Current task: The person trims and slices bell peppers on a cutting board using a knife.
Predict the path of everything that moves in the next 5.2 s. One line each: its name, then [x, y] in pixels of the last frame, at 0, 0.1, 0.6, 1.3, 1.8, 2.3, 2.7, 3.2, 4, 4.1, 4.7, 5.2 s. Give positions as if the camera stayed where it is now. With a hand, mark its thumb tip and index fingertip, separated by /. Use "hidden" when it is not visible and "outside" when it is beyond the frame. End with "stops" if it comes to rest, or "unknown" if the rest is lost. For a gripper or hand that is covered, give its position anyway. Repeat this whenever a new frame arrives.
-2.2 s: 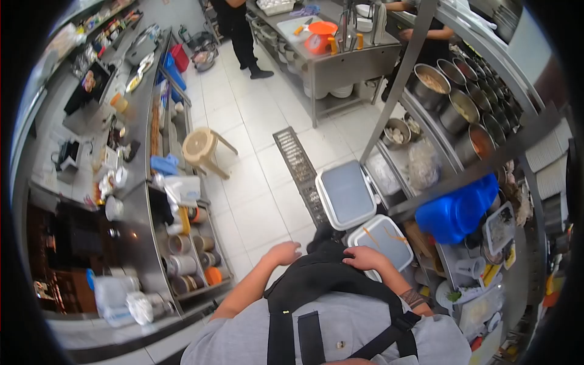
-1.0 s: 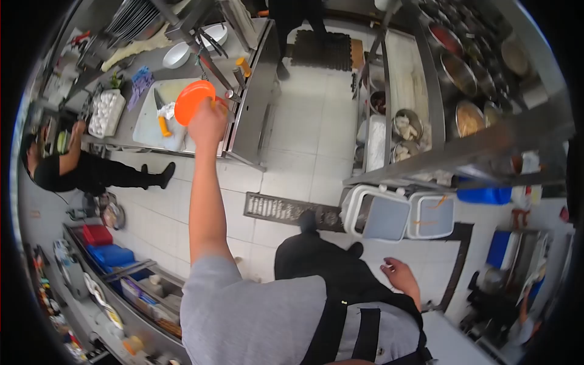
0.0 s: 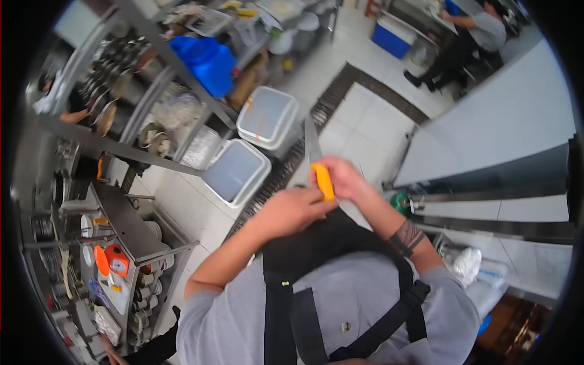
yellow-handled chef's knife: [317, 162] [340, 138] [379, 56] [381, 11] outside outside outside outside outside stops
left hand: [321, 218]/[336, 203] [331, 206]/[344, 191] [353, 78]/[353, 78] [353, 22]/[353, 22] [330, 43]/[329, 48] [327, 3]/[325, 7] outside/[335, 2] outside/[353, 3] outside outside outside outside
right hand: [317, 160]/[312, 167] [342, 137]/[339, 142] [381, 57]/[381, 62] [384, 11]/[383, 14] outside outside outside outside stops

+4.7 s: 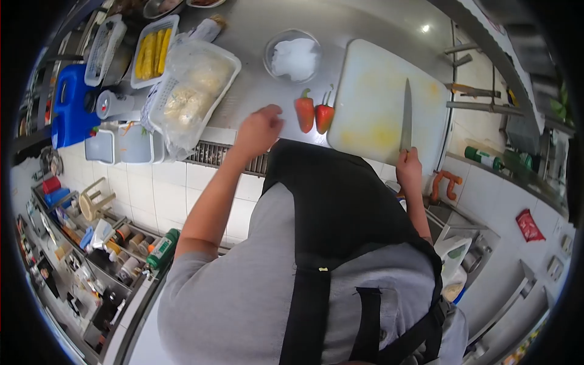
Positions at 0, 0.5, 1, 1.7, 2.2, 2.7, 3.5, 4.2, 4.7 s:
yellow-handled chef's knife: [407, 128] [406, 128] [424, 144] [423, 160] [418, 151] [410, 138] [413, 132] [419, 155] [427, 151]
red-orange bell pepper: [304, 113] [307, 101] [388, 130] [387, 130] [388, 130] [397, 129] [405, 139] [411, 148] [411, 145]
pepper top with green stem: hidden hidden hidden hidden hidden [409, 126] [468, 173] hidden hidden
left hand: [281, 124]/[279, 114] [315, 119]/[313, 100] [388, 141]/[391, 122] [394, 130]/[397, 124] [394, 130]/[396, 123] [402, 129]/[403, 122] [466, 171]/[474, 173] [506, 142]/[510, 138] [405, 146]/[411, 135]
right hand: [404, 150]/[406, 154] [404, 151]/[406, 154] [430, 169]/[430, 167] [434, 187]/[435, 183] [429, 179]/[429, 176] [419, 163]/[417, 157] [421, 174]/[415, 171] [424, 174]/[418, 167] [432, 165]/[427, 166]

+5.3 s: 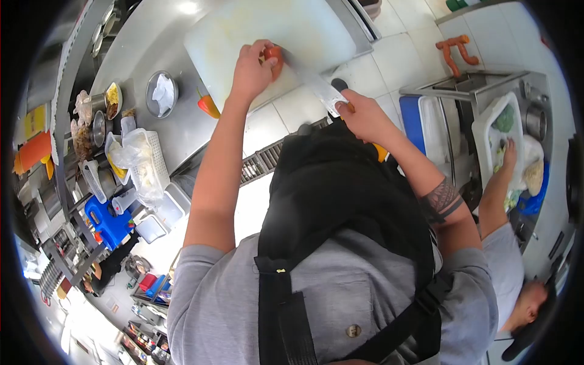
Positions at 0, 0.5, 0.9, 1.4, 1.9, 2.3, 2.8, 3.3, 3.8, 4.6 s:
yellow-handled chef's knife: [327, 94] [322, 125] [317, 130] [323, 131] [331, 62] [328, 45] [326, 53] [326, 54] [317, 50] [317, 44]
red-orange bell pepper: [273, 61] [272, 62] [268, 63] [255, 60] [255, 52] [257, 49] [259, 46] [260, 45] [260, 45] [254, 48]
left hand: [273, 60]/[269, 45] [273, 60]/[268, 47] [269, 60]/[262, 50] [257, 67]/[246, 47] [259, 60]/[251, 45] [260, 57]/[251, 44] [259, 54]/[253, 43] [260, 52]/[255, 39] [259, 55]/[254, 40] [258, 58]/[249, 46]
right hand: [339, 106]/[344, 108] [332, 139]/[338, 136] [329, 144]/[335, 141] [346, 152]/[350, 145] [364, 85]/[353, 65] [369, 60]/[351, 46] [368, 76]/[351, 57] [363, 76]/[350, 59] [350, 68]/[337, 52] [344, 53]/[326, 41]

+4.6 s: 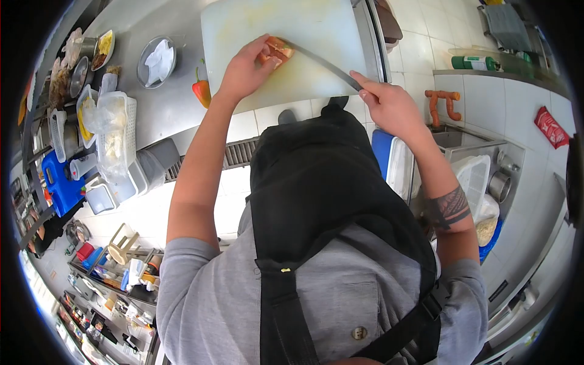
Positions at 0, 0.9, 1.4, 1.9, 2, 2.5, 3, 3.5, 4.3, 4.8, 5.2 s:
yellow-handled chef's knife: [341, 75] [344, 88] [336, 92] [335, 102] [335, 104] [335, 102] [321, 105] [330, 107] [334, 104] [321, 106] [316, 104]
red-orange bell pepper: [276, 51] [288, 44] [289, 48] [291, 55] [289, 57] [289, 55] [289, 55] [292, 53] [297, 62] [274, 59] [269, 59]
left hand: [276, 63]/[270, 46] [279, 54]/[283, 35] [273, 52]/[278, 31] [276, 58]/[282, 41] [275, 59]/[279, 40] [272, 59]/[277, 43] [275, 59]/[275, 44] [290, 68]/[288, 55] outside [270, 73]/[263, 58] [263, 72]/[256, 50]
right hand: [363, 93]/[351, 75] [364, 99]/[353, 90] [352, 104]/[343, 92] [353, 116]/[345, 101] [354, 121]/[346, 104] [350, 113]/[341, 98] [336, 115]/[327, 99] [345, 116]/[335, 100] [354, 116]/[339, 97] [341, 121]/[331, 103] [336, 118]/[327, 101]

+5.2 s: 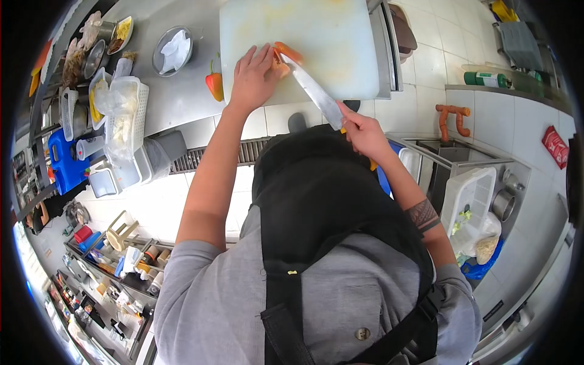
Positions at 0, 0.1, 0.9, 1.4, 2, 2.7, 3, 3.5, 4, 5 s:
yellow-handled chef's knife: [327, 106] [324, 104] [315, 101] [315, 101] [312, 99] [317, 95] [318, 95] [318, 92] [316, 94] [315, 97]
left hand: [276, 70]/[271, 48] [278, 71]/[271, 49] [275, 76]/[269, 58] [274, 74]/[274, 67] [259, 67]/[260, 61] [270, 67]/[280, 43] [268, 71]/[279, 39] [268, 70]/[277, 39] stops
right hand: [346, 121]/[337, 103] [343, 121]/[335, 105] [332, 114]/[324, 99] [328, 111]/[322, 98] [326, 107]/[317, 93] [334, 102]/[325, 88] [335, 101]/[324, 89] [334, 100]/[324, 88] [334, 102]/[324, 89] [334, 106]/[323, 91]

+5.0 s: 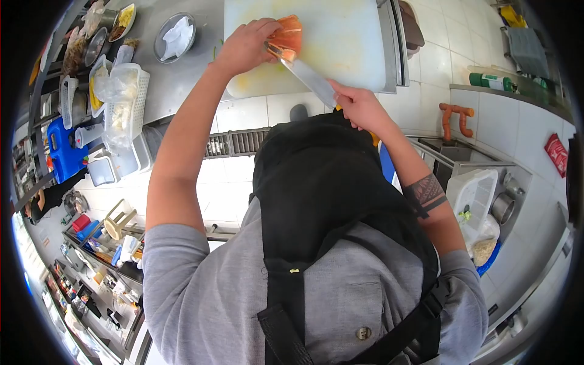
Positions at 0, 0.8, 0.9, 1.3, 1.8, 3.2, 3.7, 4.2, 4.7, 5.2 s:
yellow-handled chef's knife: [320, 88] [319, 87] [320, 86] [328, 84] [339, 113] [430, 55] [401, 90] [379, 88] [367, 76] [364, 73]
red-orange bell pepper: [287, 37] [292, 39] [288, 33] [288, 33] [288, 33] [288, 33] [281, 20] [261, 35] [276, 43] outside
pale pepper pith strip: hidden [279, 67] [279, 66] [251, 63] [289, 75] hidden hidden hidden hidden hidden
left hand: [271, 58]/[279, 28] [268, 64]/[290, 52] [267, 65]/[286, 53] [243, 63]/[249, 52] [277, 75]/[284, 68] [295, 60]/[297, 50] [288, 31]/[282, 28] [266, 34]/[267, 30] [241, 69]/[243, 55] [250, 13]/[253, 5]
right hand: [338, 98]/[328, 82] [334, 87]/[320, 75] [335, 87]/[322, 75] [348, 92]/[336, 78] [358, 122]/[347, 107] [427, 64]/[430, 61] [397, 107]/[396, 107] [382, 112]/[384, 114] [374, 98]/[378, 93] [372, 100]/[377, 94]

